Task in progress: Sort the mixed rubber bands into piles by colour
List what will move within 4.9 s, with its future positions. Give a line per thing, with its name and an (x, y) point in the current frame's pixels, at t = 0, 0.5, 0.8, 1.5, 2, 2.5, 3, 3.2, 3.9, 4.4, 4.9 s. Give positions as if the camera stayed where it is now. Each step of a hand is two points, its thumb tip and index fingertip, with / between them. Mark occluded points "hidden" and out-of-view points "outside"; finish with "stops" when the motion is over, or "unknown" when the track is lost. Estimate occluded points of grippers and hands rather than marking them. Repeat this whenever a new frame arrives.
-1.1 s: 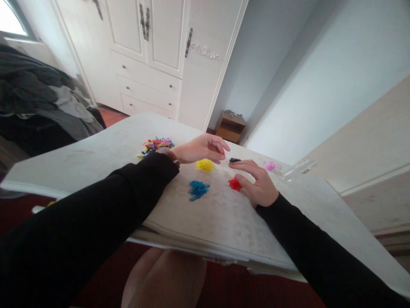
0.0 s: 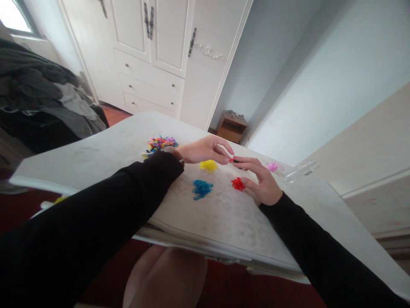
red rubber band: (231, 160) (234, 166) (246, 177) hidden hidden hidden hidden hidden hidden hidden hidden
blue rubber band: hidden hidden hidden hidden hidden hidden hidden hidden (180, 128) (191, 136) (205, 148)
left hand: (230, 166)/(233, 157) (231, 169)/(233, 160) (231, 151)/(228, 149) (220, 134)/(216, 135) (212, 138)/(210, 140) (174, 120)/(176, 123) (167, 138)/(170, 136) (163, 132)/(170, 128) (179, 127)/(181, 123) (189, 135)/(190, 132) (209, 147)/(205, 145)
right hand: (239, 178)/(232, 166) (247, 168)/(238, 167) (253, 160)/(248, 176) (246, 164)/(243, 176) (241, 169)/(237, 178) stops

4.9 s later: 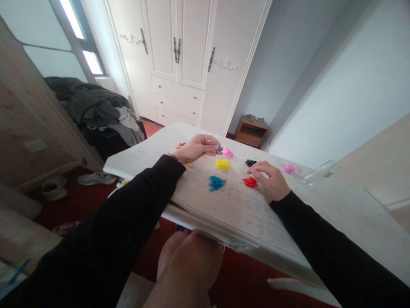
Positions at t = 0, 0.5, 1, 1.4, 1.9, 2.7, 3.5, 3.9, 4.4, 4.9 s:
blue rubber band: (219, 150) (236, 157) (234, 159) (236, 161) (236, 160) (238, 163) (222, 180) hidden hidden hidden
pink rubber band: hidden (236, 153) (233, 157) (232, 159) (231, 159) (231, 160) (232, 155) (231, 158) (230, 161) (235, 162)
left hand: (222, 149)/(219, 147) (240, 156)/(237, 154) (236, 159)/(235, 157) (236, 161)/(235, 159) (236, 161)/(234, 158) (236, 162)/(232, 158) (237, 156)/(232, 152) (235, 160)/(234, 155) (234, 170)/(233, 165) (236, 167)/(237, 168)
right hand: (252, 170)/(248, 177) (242, 162)/(241, 161) (236, 160)/(235, 161) (240, 161)/(240, 165) (241, 160)/(239, 163) (241, 164)/(241, 167) (223, 178)/(223, 181) (234, 167)/(232, 165) (231, 166)/(230, 167) (237, 163)/(235, 165)

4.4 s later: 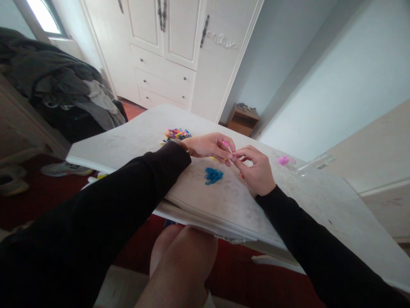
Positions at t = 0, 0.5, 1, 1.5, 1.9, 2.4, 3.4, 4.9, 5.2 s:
pink rubber band: (229, 151) (234, 153) (235, 151) (230, 146) (229, 143) (225, 128) (219, 138) hidden hidden
left hand: (235, 161)/(232, 156) (236, 159)/(236, 159) (236, 154)/(234, 155) (237, 151)/(234, 149) (236, 146)/(233, 146) (229, 127)/(224, 131) (216, 139)/(220, 138) (180, 121)/(183, 124) (187, 130)/(186, 131)
right hand: (230, 157)/(229, 158) (236, 153)/(234, 155) (237, 153)/(240, 149) (227, 162)/(226, 161) (229, 161)/(223, 156) (227, 166)/(222, 161) (227, 167)/(224, 166) (231, 170)/(226, 155) (232, 170)/(227, 156)

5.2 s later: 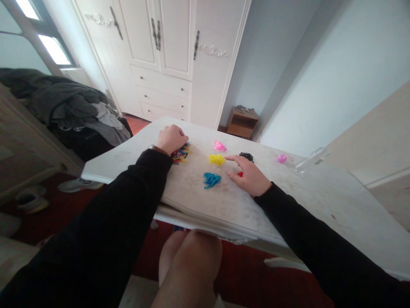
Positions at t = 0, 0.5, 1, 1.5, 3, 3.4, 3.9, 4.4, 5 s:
blue rubber band: hidden hidden (187, 130) (202, 141) (207, 180) (207, 180) (207, 180) (207, 180) (226, 165)
purple rubber band: hidden hidden (187, 134) (199, 140) (204, 181) (204, 181) (204, 181) (205, 180) (223, 163)
left hand: (185, 139)/(184, 140) (184, 142)/(185, 141) (185, 133)/(188, 130) (199, 139)/(196, 137) (222, 167)/(218, 167) (202, 138)/(203, 141) (202, 142)/(205, 144) (204, 144)/(206, 146) (201, 140)/(202, 142)
right hand: (229, 173)/(223, 160) (229, 174)/(222, 161) (228, 175)/(222, 163) (228, 174)/(223, 168) (231, 170)/(227, 170) (229, 169)/(226, 171) (211, 197)/(203, 187) (215, 187)/(205, 178) (226, 165)/(218, 160)

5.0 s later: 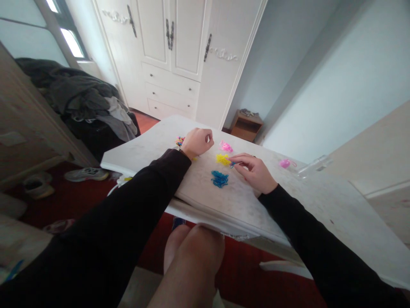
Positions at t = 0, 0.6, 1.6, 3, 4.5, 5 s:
blue rubber band: (233, 164) (219, 178) (221, 178) hidden hidden hidden
purple rubber band: (231, 163) (219, 175) (221, 175) (219, 177) hidden hidden
left hand: (210, 140)/(211, 142) (210, 140)/(212, 142) (210, 141)/(212, 142) (210, 141)/(211, 143) (202, 132)/(202, 134) (194, 136)/(193, 138)
right hand: (234, 164)/(227, 160) (220, 179)/(221, 180) (221, 178)/(222, 182) (223, 177)/(221, 180) (232, 143)/(232, 143) (269, 153)/(266, 154)

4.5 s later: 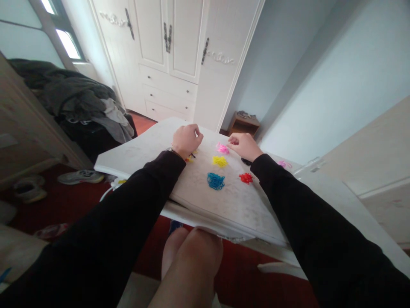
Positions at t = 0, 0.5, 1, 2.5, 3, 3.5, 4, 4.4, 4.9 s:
black rubber band: hidden hidden hidden hidden (195, 138) (204, 143) (215, 150) (216, 156) (219, 157)
left hand: (198, 134)/(199, 136) (191, 138)/(190, 141) (192, 140)/(191, 142) (193, 139)/(196, 139) (194, 140)/(196, 140) (205, 143)/(203, 143) (212, 151)/(216, 150) (217, 156)/(222, 153) (219, 158)/(220, 160)
right hand: (228, 145)/(228, 145) (265, 155)/(262, 156) (259, 159)/(257, 160) (255, 161)/(254, 163) (254, 162)/(253, 164) (253, 162)/(252, 164) (236, 171)/(230, 165) (223, 177)/(214, 165) (223, 175)/(217, 160)

